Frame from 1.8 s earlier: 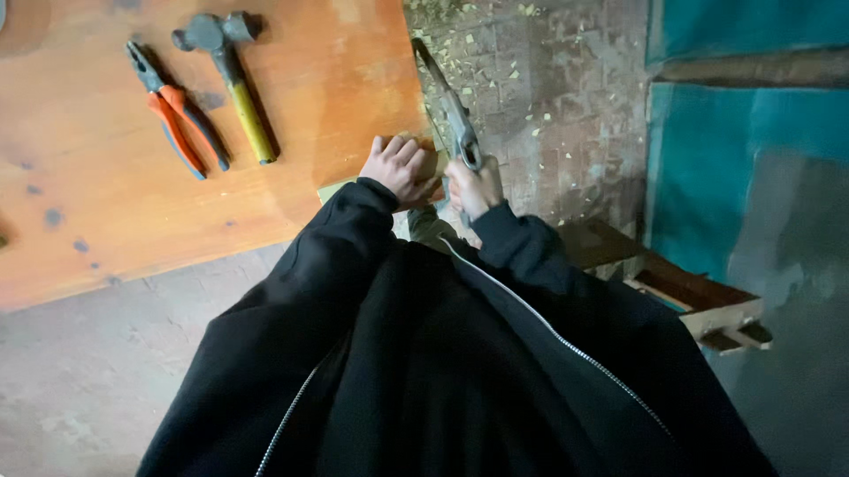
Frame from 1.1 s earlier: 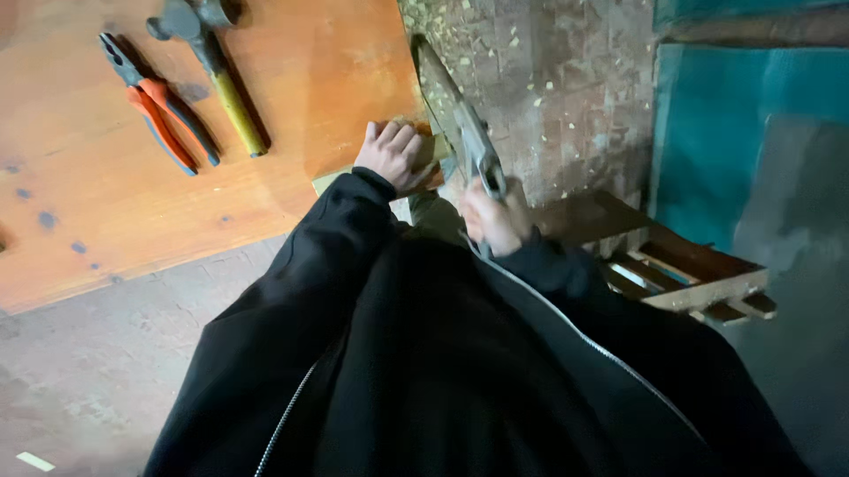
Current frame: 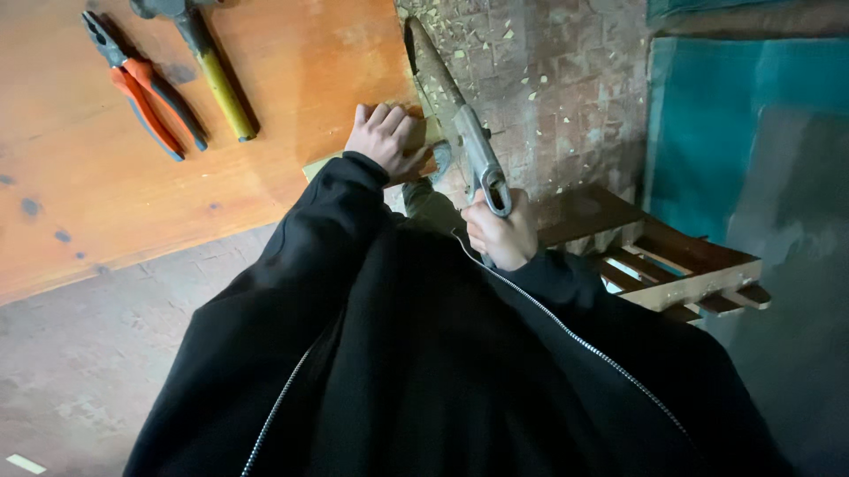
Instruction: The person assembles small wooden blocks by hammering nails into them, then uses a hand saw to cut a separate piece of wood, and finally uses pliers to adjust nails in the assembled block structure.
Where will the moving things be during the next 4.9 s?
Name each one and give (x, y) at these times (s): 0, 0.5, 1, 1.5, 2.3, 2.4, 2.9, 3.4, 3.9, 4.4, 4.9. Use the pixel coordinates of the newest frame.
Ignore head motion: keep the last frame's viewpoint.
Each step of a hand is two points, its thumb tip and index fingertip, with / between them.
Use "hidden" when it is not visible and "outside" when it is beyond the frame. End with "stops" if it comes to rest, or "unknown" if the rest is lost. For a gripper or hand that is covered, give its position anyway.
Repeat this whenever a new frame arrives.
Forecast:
metal hacksaw with grey handle: (467, 122) (442, 74) (432, 66) (466, 130) (465, 111) (466, 114) (457, 84) (466, 115) (455, 92) (456, 121) (470, 126)
right hand: (462, 208)/(479, 228) (434, 141)/(450, 157) (429, 130)/(443, 148) (458, 212)/(474, 226) (450, 188)/(464, 209) (453, 191)/(466, 211) (457, 167)/(471, 177) (458, 193)/(474, 203) (451, 165)/(463, 170) (448, 201)/(453, 204) (470, 212)/(479, 217)

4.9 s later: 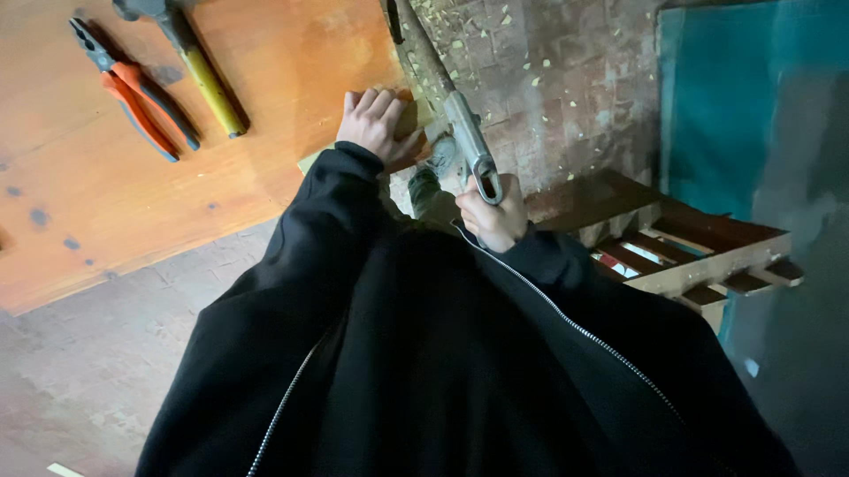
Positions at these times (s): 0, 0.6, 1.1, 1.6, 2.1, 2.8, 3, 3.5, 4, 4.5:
metal hacksaw with grey handle: (456, 109) (446, 87) (439, 69) (438, 96) (432, 65) (441, 79) (449, 98) (416, 49) (456, 116) (456, 106)
right hand: (463, 198)/(473, 203) (467, 155)/(465, 165) (450, 137)/(453, 148) (441, 175)/(452, 188) (420, 122)/(440, 139) (441, 163)/(455, 182) (449, 189)/(469, 204) (411, 113)/(432, 132) (462, 205)/(468, 213) (457, 195)/(480, 207)

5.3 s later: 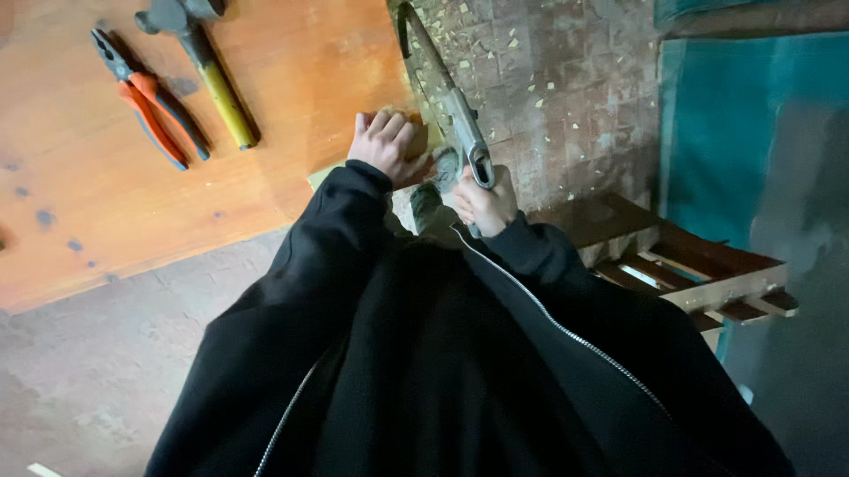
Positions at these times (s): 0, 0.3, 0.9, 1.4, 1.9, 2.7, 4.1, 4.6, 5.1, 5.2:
metal hacksaw with grey handle: (456, 103) (460, 104) (463, 111) (455, 83) (471, 128) (452, 98) (467, 119) (457, 107) (453, 87) (435, 77)
right hand: (460, 180)/(469, 191) (453, 192)/(472, 208) (477, 186)/(481, 200) (444, 156)/(460, 173) (474, 213)/(481, 221) (450, 168)/(461, 180) (474, 194)/(473, 201) (462, 175)/(473, 192) (456, 148)/(467, 165) (431, 135)/(456, 156)

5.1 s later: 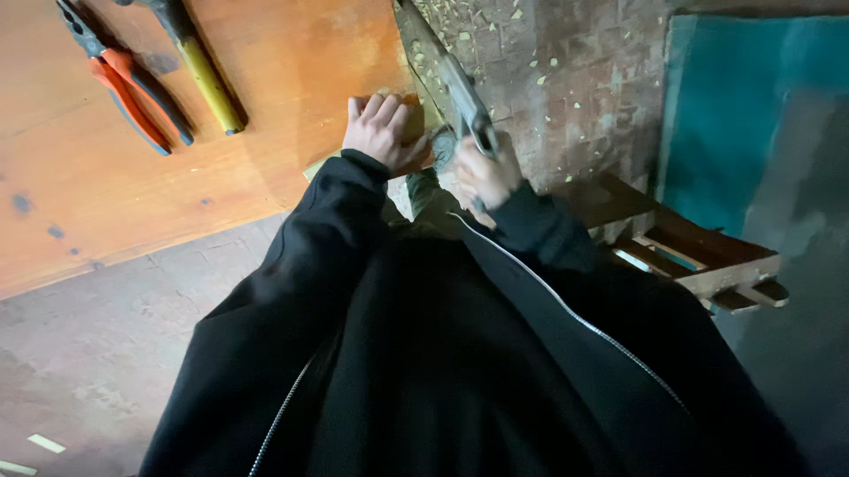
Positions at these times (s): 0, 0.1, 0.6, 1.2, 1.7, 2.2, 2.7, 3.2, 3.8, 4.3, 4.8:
metal hacksaw with grey handle: (454, 77) (435, 65) (459, 118) (429, 57) (442, 76) (475, 147) (447, 74) (474, 126) (464, 116) (448, 79) (470, 128)
right hand: (455, 143)/(467, 161) (429, 128)/(455, 150) (463, 205)/(481, 214) (426, 122)/(448, 129) (437, 148)/(456, 159) (474, 240)/(496, 253) (439, 142)/(458, 151) (482, 204)/(485, 212) (476, 184)/(482, 194) (453, 143)/(458, 155) (479, 205)/(489, 215)

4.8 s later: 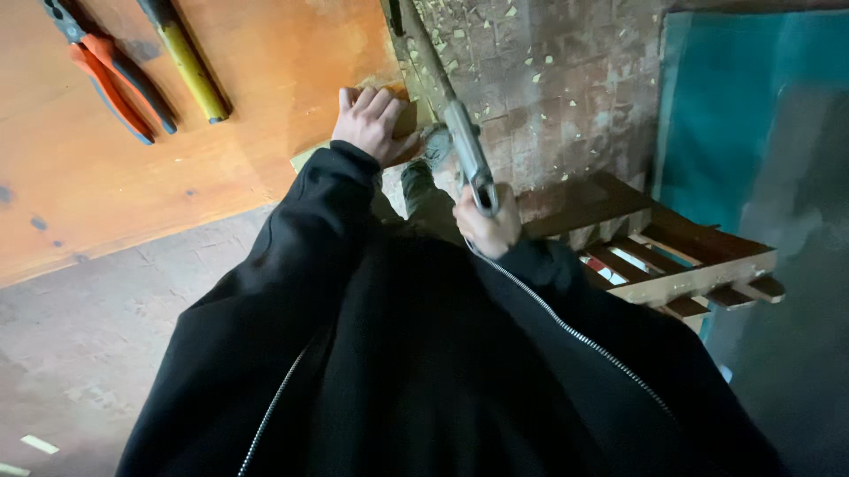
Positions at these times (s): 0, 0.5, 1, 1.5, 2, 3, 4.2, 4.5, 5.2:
metal hacksaw with grey handle: (455, 114) (433, 71) (458, 79) (437, 113) (419, 63) (440, 90) (435, 71) (455, 120) (452, 105)
right hand: (466, 194)/(476, 203) (421, 136)/(443, 151) (437, 144)/(459, 166) (438, 190)/(460, 212) (416, 122)/(437, 137) (444, 174)/(456, 186) (431, 145)/(443, 157) (470, 189)/(482, 202) (454, 204)/(473, 208)

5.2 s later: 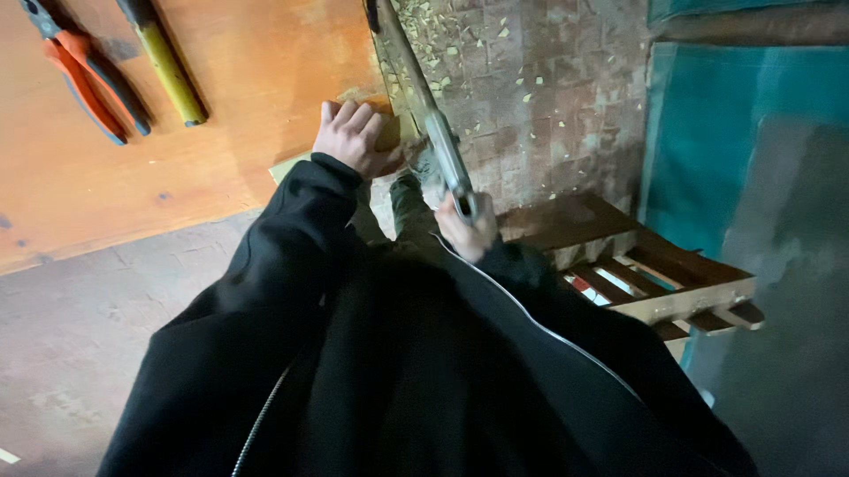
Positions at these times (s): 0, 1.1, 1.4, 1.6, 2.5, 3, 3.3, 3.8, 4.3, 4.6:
metal hacksaw with grey handle: (434, 122) (431, 91) (439, 124) (437, 108) (427, 96) (432, 94) (438, 108) (442, 109) (444, 134) (450, 127)
right hand: (433, 220)/(452, 225) (455, 161)/(446, 175) (455, 209)/(455, 211) (461, 184)/(452, 194) (450, 170)/(447, 186) (460, 170)/(442, 182) (463, 189)/(447, 204) (436, 194)/(447, 199) (472, 208)/(467, 205) (482, 202)/(475, 214)

